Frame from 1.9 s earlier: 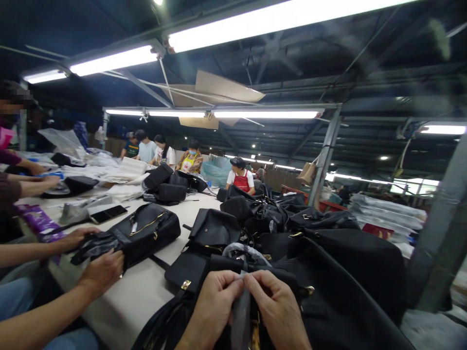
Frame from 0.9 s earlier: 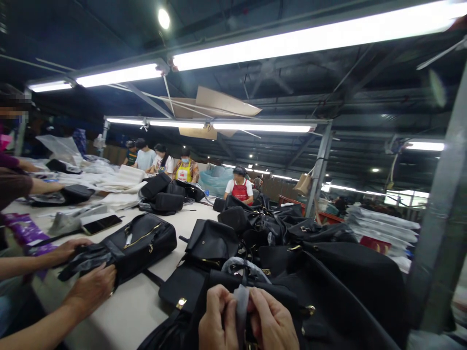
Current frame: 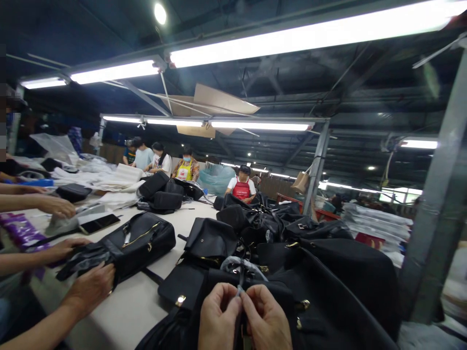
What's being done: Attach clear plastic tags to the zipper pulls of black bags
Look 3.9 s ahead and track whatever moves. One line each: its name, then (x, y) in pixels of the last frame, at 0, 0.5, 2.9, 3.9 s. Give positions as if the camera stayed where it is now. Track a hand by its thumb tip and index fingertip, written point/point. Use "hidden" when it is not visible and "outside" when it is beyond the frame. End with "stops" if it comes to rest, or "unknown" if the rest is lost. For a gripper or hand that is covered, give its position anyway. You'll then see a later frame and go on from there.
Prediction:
clear plastic sleeve: (240, 309) (242, 315) (245, 330) (242, 332)
left hand: (241, 294)/(239, 299) (241, 305)/(244, 315) (248, 303)/(249, 315) (246, 306)/(246, 313)
right hand: (238, 289)/(242, 307) (243, 295)/(233, 300) (258, 323)/outside (249, 308)/(254, 329)

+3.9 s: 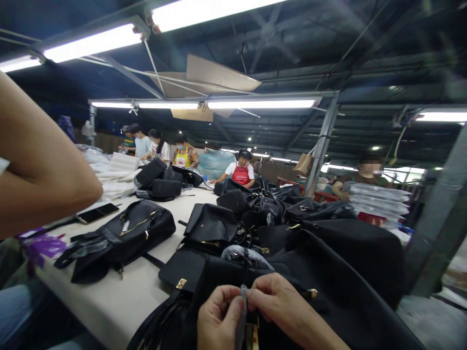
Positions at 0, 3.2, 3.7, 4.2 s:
clear plastic sleeve: (242, 317) (225, 320) (227, 322) (239, 328)
left hand: (245, 292)/(245, 297) (232, 297)/(230, 301) (234, 296)/(231, 305) unknown
right hand: (248, 293)/(254, 313) (233, 288)/(248, 313) unknown

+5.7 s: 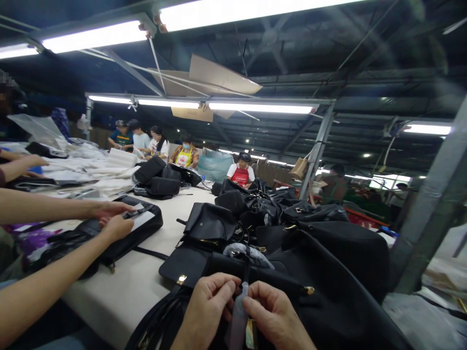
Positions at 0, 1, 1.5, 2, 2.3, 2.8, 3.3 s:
black backpack with plastic-wrapped handle: (247, 301) (247, 301) (247, 301) (223, 283) (192, 259) (178, 244) (212, 248)
left hand: (236, 282)/(240, 290) (247, 300)/(240, 295) unknown
right hand: (237, 297)/(245, 309) (240, 285)/(241, 302) (246, 234)/(241, 229) (250, 173)/(227, 185) (261, 158)/(232, 157) (286, 114)/(202, 125) (281, 198)/(244, 196)

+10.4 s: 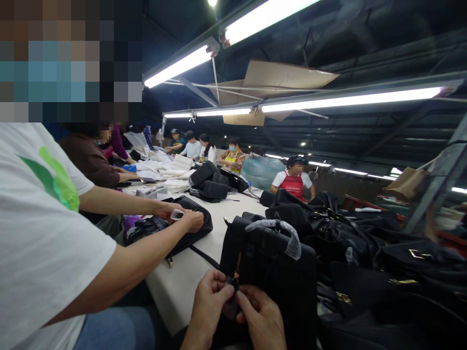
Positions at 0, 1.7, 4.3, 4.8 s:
left hand: (234, 286)/(227, 284) (235, 284)/(231, 300) unknown

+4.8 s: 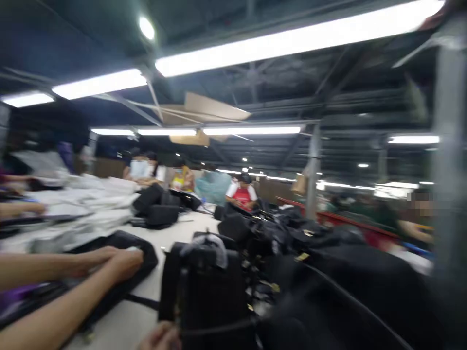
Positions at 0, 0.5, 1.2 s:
small clear plastic sleeve: hidden (163, 340) (160, 349)

